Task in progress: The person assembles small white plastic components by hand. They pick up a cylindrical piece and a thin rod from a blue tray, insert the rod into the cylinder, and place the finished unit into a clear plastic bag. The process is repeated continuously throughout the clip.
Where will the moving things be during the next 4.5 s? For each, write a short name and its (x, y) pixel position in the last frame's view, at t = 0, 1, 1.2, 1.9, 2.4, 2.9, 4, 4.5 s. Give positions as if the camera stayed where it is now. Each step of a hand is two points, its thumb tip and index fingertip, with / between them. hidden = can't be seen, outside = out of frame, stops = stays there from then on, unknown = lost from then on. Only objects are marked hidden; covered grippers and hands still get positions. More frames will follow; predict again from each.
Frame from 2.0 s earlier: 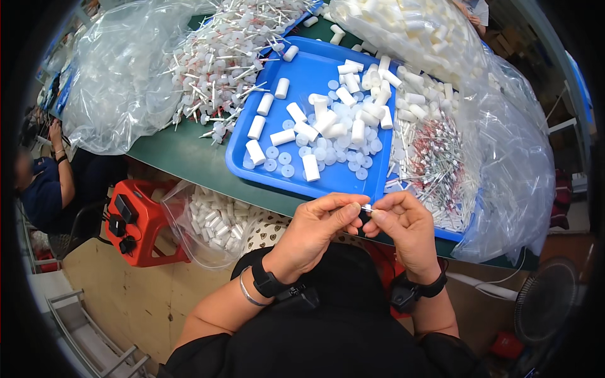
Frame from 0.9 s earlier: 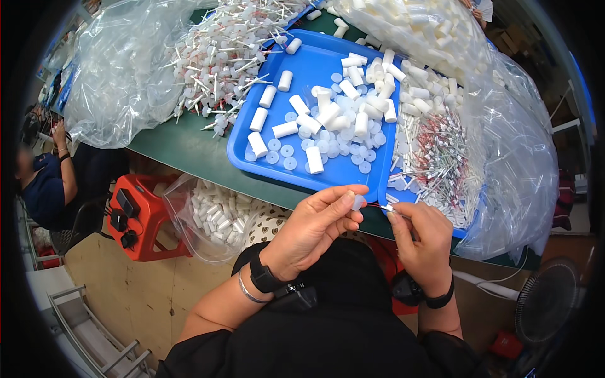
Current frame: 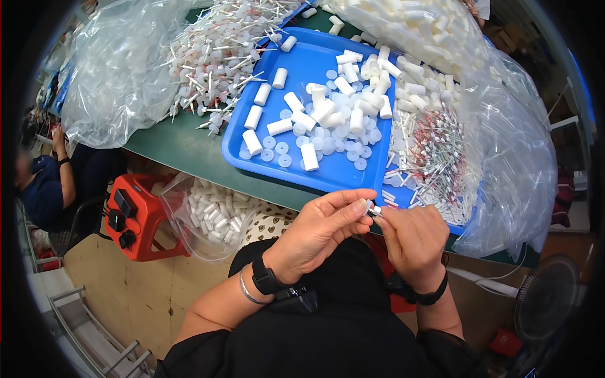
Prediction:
translucent plastic disc: (370, 205) (352, 189) (345, 182) (362, 190) (286, 166) (299, 171) hidden hidden
thin white rod with red tip: (377, 211) (367, 203) (362, 194) (377, 197) (305, 175) (313, 187) hidden hidden
white plastic cylinder: (309, 157) (309, 157) (309, 157) (309, 157) (309, 157) (329, 165) (370, 213) (367, 207)
left hand: (357, 202)/(372, 195) (341, 185)/(356, 180) (335, 177)/(350, 171) (355, 190)/(366, 179) (276, 168)/(295, 157) (284, 168)/(308, 162) (367, 205)/(374, 196) (366, 193)/(377, 205)
right hand: (384, 218)/(386, 213) (400, 174)/(399, 171) (407, 178)/(408, 177) (387, 206)/(389, 202) (334, 172)/(342, 167) (330, 177)/(341, 163) (461, 193)/(456, 183) (460, 202)/(464, 183)

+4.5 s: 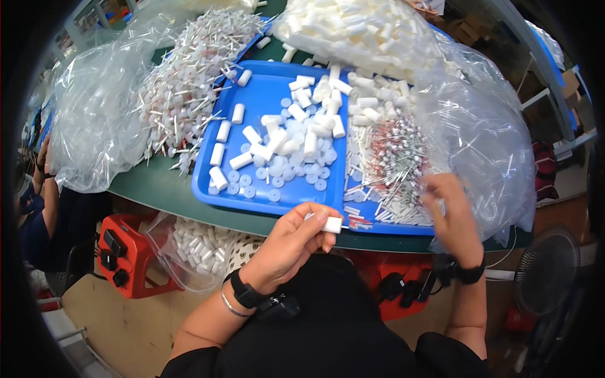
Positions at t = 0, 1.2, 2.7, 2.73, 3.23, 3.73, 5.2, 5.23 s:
translucent plastic disc: hidden (308, 218) (294, 209) (293, 210) hidden hidden hidden hidden
white plastic cylinder: (328, 224) (322, 221) (302, 221) (302, 221) (287, 227) hidden hidden hidden
translucent plastic disc: (274, 195) (274, 195) (274, 195) (274, 195) (274, 195) (274, 195) (319, 194) (319, 194)
left hand: (325, 211)/(338, 220) (301, 204)/(330, 189) (275, 195)/(309, 183) (277, 195)/(312, 184) (276, 207)/(301, 220) (188, 220)/(190, 211) (307, 188)/(320, 182) (307, 188)/(320, 182)
right hand: (425, 204)/(426, 185) (317, 229)/(318, 212) (312, 206)/(294, 229) (310, 208)/(294, 231) (283, 237)/(288, 225) (387, 190)/(380, 184) (360, 201)/(358, 192) (360, 201)/(359, 192)

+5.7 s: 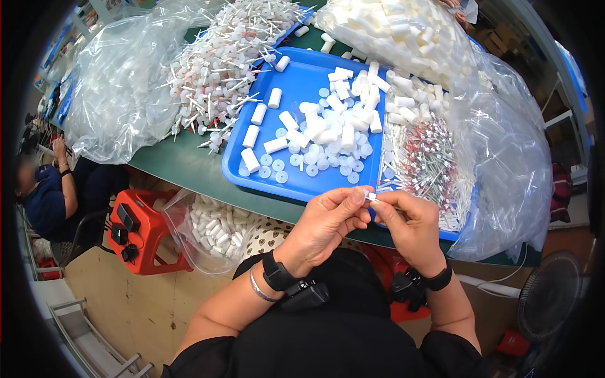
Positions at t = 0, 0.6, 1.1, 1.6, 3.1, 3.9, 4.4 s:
translucent plastic disc: (366, 195) (347, 184) (337, 183) (333, 176) (323, 178) (346, 197) hidden
thin white rod with red tip: (372, 197) (361, 201) (355, 193) (354, 189) (340, 190) (356, 216) (351, 248)
white plastic cylinder: (348, 135) (348, 135) (348, 135) (348, 135) (333, 122) (364, 199) (373, 224)
left hand: (358, 193)/(372, 193) (336, 176)/(354, 180) (329, 177)/(342, 173) (324, 171)/(338, 167) (310, 173)/(330, 169) (338, 192)/(352, 190) (353, 221)/(359, 222)
right hand: (374, 208)/(377, 205) (397, 177)/(395, 175) (391, 166)/(394, 165) (380, 206)/(381, 195) (360, 146)/(354, 142) (369, 205)/(365, 198) (376, 214)/(363, 218)

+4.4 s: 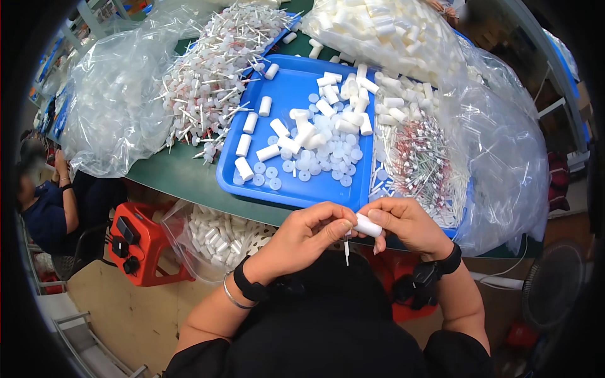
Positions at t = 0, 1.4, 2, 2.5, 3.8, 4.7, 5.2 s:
white plastic cylinder: (368, 226) (362, 224) (338, 205) (323, 209) (331, 218) (324, 218) (237, 244)
clear plastic cap: hidden hidden (368, 207) (353, 208) hidden (340, 238) hidden
left hand: (347, 224)/(354, 224) (363, 210)/(371, 218) (345, 199)/(349, 199) (331, 204)/(332, 198) (312, 196)/(341, 186) (297, 192)/(335, 184) (215, 215)/(236, 232)
right hand: (370, 216)/(358, 220) (458, 201)/(463, 198) (373, 221)/(373, 207) (353, 223)/(356, 206) (330, 225)/(331, 207) (331, 208)/(314, 228) (338, 229)/(334, 218)

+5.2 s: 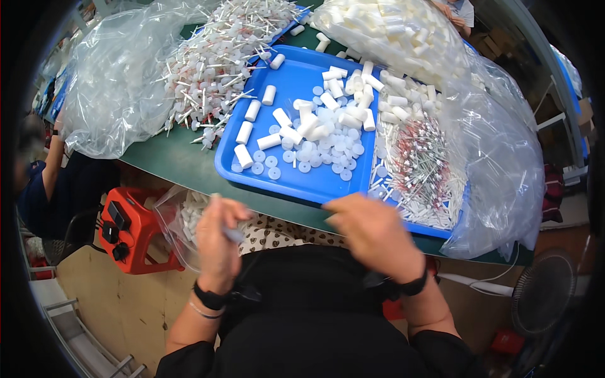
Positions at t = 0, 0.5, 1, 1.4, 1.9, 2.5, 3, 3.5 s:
translucent plastic disc: hidden hidden hidden (332, 194) (337, 197) (350, 204) (338, 199) (323, 186)
thin white rod with red tip: hidden hidden (384, 185) (361, 202) (358, 208) (354, 207) (352, 214) (342, 195)
left hand: (211, 202)/(232, 220) (299, 185)/(297, 171) (308, 164)/(309, 155) (316, 183)/(336, 189) (329, 190)/(340, 190) (341, 203)/(355, 202) (328, 193)/(343, 194) (316, 183)/(328, 178)
right hand: (338, 223)/(334, 211) (404, 195)/(400, 190) (391, 193)/(393, 184) (369, 208)/(371, 202) (369, 213)/(371, 204) (359, 214)/(354, 221) (386, 189)/(387, 188) (384, 195)/(385, 192)

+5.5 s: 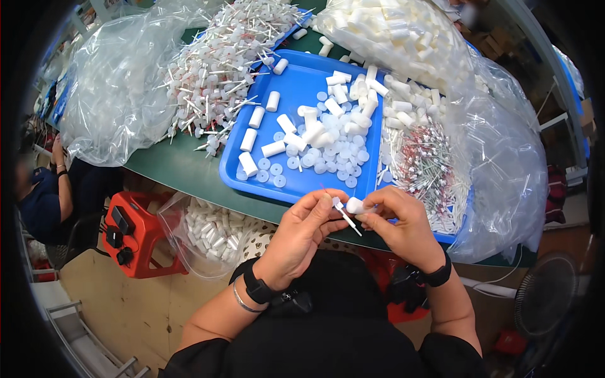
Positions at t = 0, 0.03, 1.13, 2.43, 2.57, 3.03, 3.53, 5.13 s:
translucent plastic disc: (336, 202) (337, 203) (352, 219) hidden hidden hidden hidden hidden
white plastic cylinder: (355, 205) (357, 205) (359, 226) (350, 218) (352, 215) (347, 214) (344, 233) (287, 227)
left hand: (327, 198)/(343, 197) (328, 197)/(344, 196) (346, 221)/(356, 206) (346, 203)/(357, 213) (347, 199)/(358, 208) (344, 204)/(351, 205) (359, 239)/(375, 209) (276, 208)/(297, 221)
right hand: (363, 220)/(364, 209) (364, 219)/(365, 209) (369, 225)/(370, 217) (477, 180)/(480, 166) (460, 198)/(461, 183) (370, 234)/(374, 215) (351, 241)/(349, 222) (286, 243)/(289, 218)

